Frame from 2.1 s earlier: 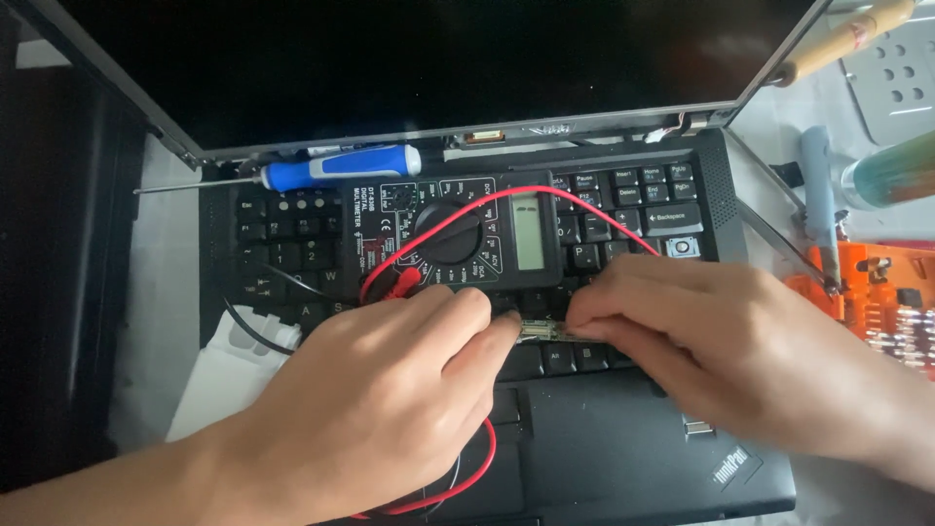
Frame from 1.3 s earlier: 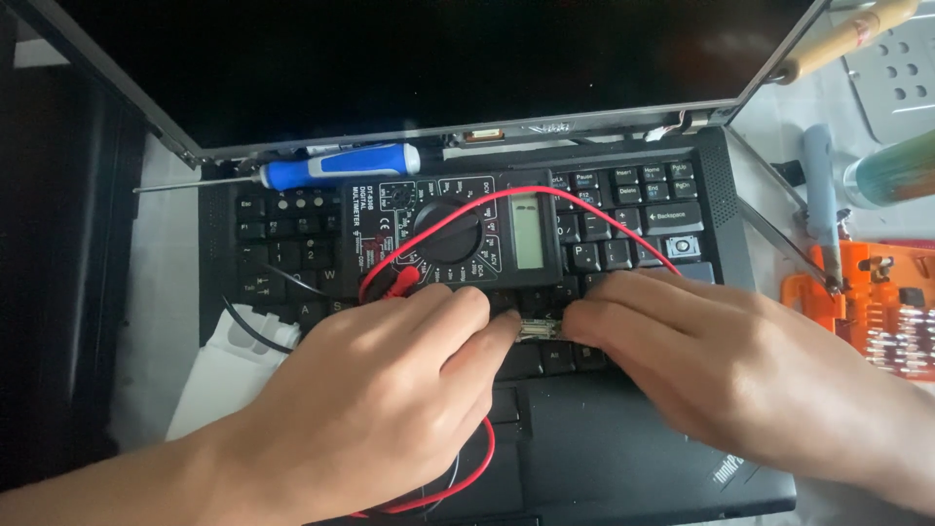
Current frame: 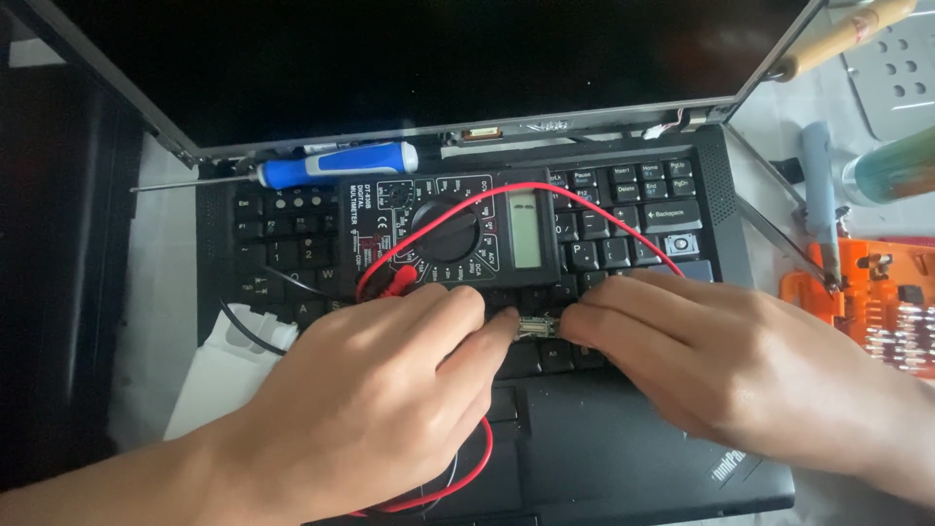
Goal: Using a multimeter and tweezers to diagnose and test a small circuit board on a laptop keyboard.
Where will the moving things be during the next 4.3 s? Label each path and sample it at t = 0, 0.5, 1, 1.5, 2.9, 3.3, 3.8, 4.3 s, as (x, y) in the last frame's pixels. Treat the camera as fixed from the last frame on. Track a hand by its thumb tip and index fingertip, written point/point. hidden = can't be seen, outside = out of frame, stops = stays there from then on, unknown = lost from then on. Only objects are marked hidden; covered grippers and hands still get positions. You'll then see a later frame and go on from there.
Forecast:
red multimeter test lead: (536, 186) (538, 187) (539, 185) (516, 187) (516, 189) (519, 187) stops
black multimeter probe: (522, 327) (524, 328) (527, 332) (508, 398) (522, 441) (533, 490) (541, 470) (542, 457)
left hand: (479, 346)/(504, 320) (479, 346)/(501, 328) (490, 348)/(487, 359) (531, 399)/(524, 373) (501, 437)/(530, 406) (522, 431)/(526, 420) (537, 444)/(520, 416) (535, 420)/(532, 406)
right hand: (613, 344)/(574, 323) (605, 337)/(574, 325) (601, 337)/(574, 324) (604, 364)/(584, 375) (564, 383)/(551, 398) (563, 390)/(553, 409) (561, 396)/(556, 417) (560, 395)/(560, 421)

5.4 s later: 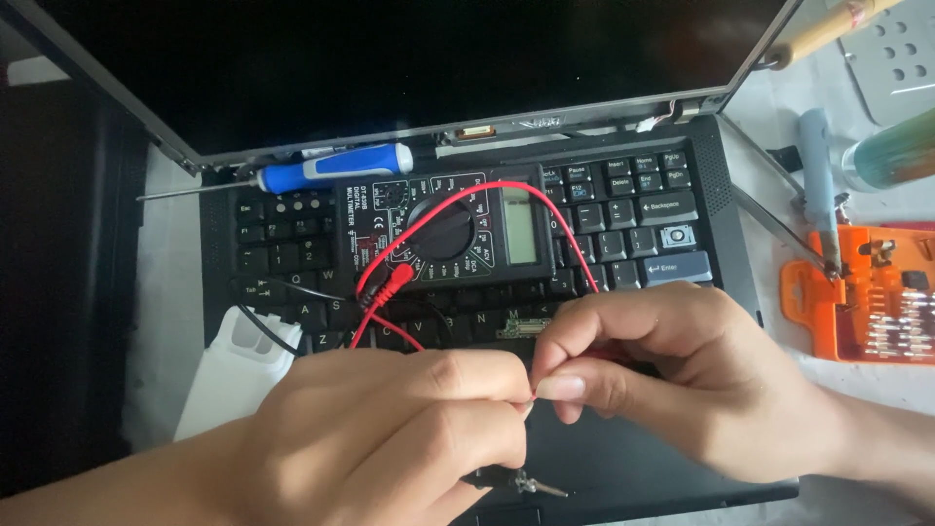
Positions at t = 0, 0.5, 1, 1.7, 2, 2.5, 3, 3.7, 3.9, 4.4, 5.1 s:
small green circuit board: (526, 326) (526, 326) (526, 326) (526, 326) (526, 326) (526, 326) (526, 326) (577, 329) (569, 329) (555, 334) (559, 336)
red multimeter test lead: (511, 184) (513, 183) (510, 184) (509, 184) (510, 183) (512, 185) (511, 184) (528, 179) stops
black multimeter probe: (505, 479) (506, 490) (504, 480) (478, 452) (514, 479) (522, 476) (520, 476) (524, 390) (525, 373) (526, 337) (534, 341)
left hand: (474, 407)/(498, 442) (482, 414)/(497, 450) (481, 409)/(495, 444) (441, 438)/(497, 446) (497, 432)/(512, 440) (504, 432)/(518, 441) (506, 440)/(514, 435) (533, 391)/(536, 344) (493, 342)/(527, 328) (491, 357)/(505, 353) (485, 347)/(494, 371)
right hand: (555, 384)/(543, 394) (556, 383)/(543, 395) (555, 381)/(539, 391) (556, 386)/(544, 393) (557, 380)/(540, 387) (561, 380)/(543, 383) (565, 371)/(549, 382) (633, 323)/(615, 321) (613, 322)/(593, 308) (618, 320)/(597, 321) (607, 315)/(592, 328)

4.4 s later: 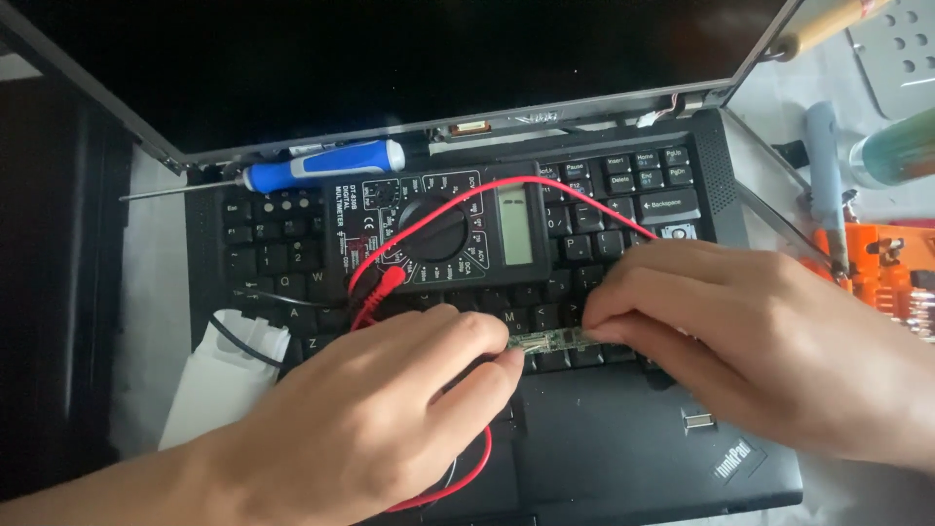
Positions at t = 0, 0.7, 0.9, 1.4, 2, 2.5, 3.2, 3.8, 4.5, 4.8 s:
left hand: (485, 366)/(499, 363) (479, 357)/(488, 382) (482, 356)/(487, 383) (474, 354)/(490, 380) (463, 352)/(488, 383) (471, 352)/(489, 379) (480, 355)/(494, 364) (476, 351)/(489, 372) (482, 351)/(489, 378) (472, 352)/(494, 376)
right hand: (617, 328)/(596, 328) (606, 322)/(590, 335) (605, 327)/(592, 334) (605, 330)/(592, 328) (604, 331)/(584, 324) (616, 338)/(589, 329) (618, 346)/(583, 327) (617, 356)/(588, 330) (617, 359)/(591, 334) (613, 363)/(589, 335)

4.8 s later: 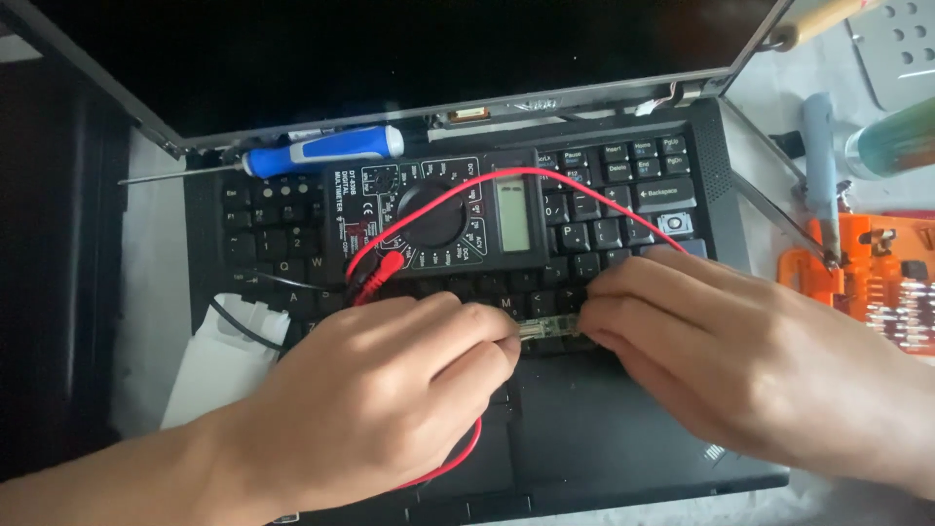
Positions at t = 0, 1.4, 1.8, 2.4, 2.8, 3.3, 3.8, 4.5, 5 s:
black multimeter probe: (526, 332) (517, 341) (513, 335) (504, 332) (523, 332) (489, 335) stops
left hand: (469, 338)/(490, 362) (477, 349)/(453, 390) (471, 339)/(470, 360) (468, 338)/(467, 357) (485, 337)/(502, 325) (460, 354)/(450, 378) (453, 350)/(454, 369) (460, 356)/(458, 366) (460, 355)/(459, 363)

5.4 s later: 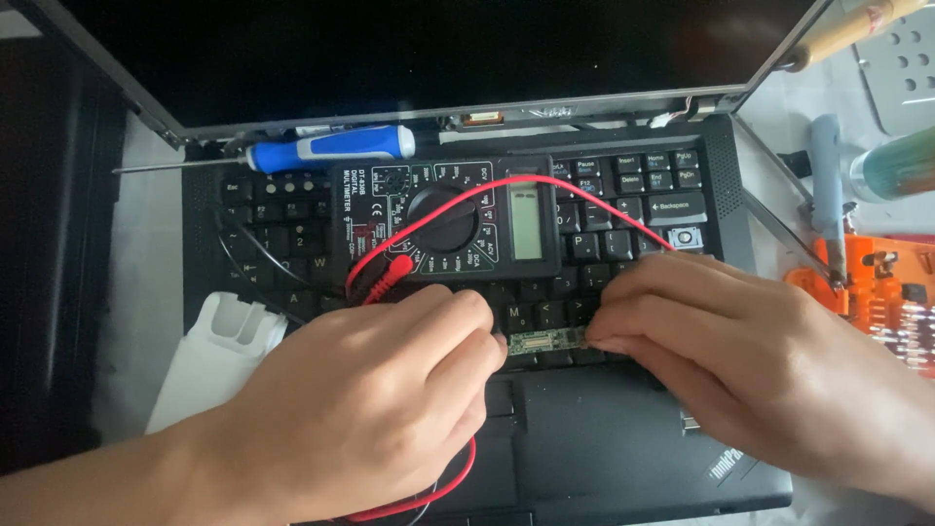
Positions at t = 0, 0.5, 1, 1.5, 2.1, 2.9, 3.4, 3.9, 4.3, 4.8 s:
right hand: (628, 349)/(595, 338) (621, 358)/(591, 347) (621, 353)/(595, 347) (622, 337)/(596, 339) (638, 326)/(597, 327) (656, 352)/(590, 332) (641, 346)/(601, 327) (636, 337)/(605, 323) stops

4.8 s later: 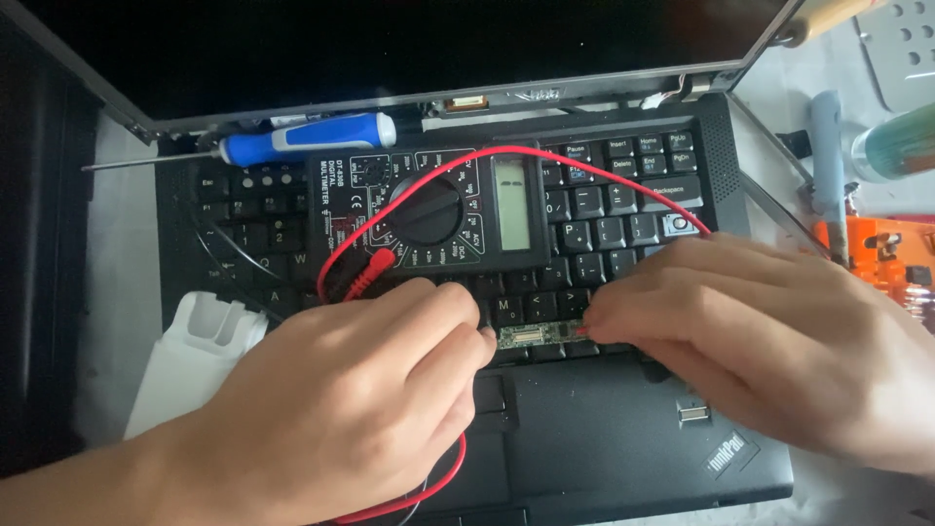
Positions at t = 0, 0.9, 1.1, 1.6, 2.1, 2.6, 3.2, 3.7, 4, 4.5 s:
red multimeter test lead: (514, 149) (512, 147) (507, 139) (498, 139) (497, 140) (496, 140) (498, 142) (511, 147) (516, 151) (517, 172)
right hand: (632, 331)/(601, 319) (641, 352)/(575, 322) (638, 371)/(572, 322) (622, 349)/(568, 314) (635, 353)/(575, 312) (627, 361)/(575, 325) (629, 373)/(581, 337) (653, 385)/(599, 342) (651, 403)/(599, 361) (663, 379)/(606, 348)

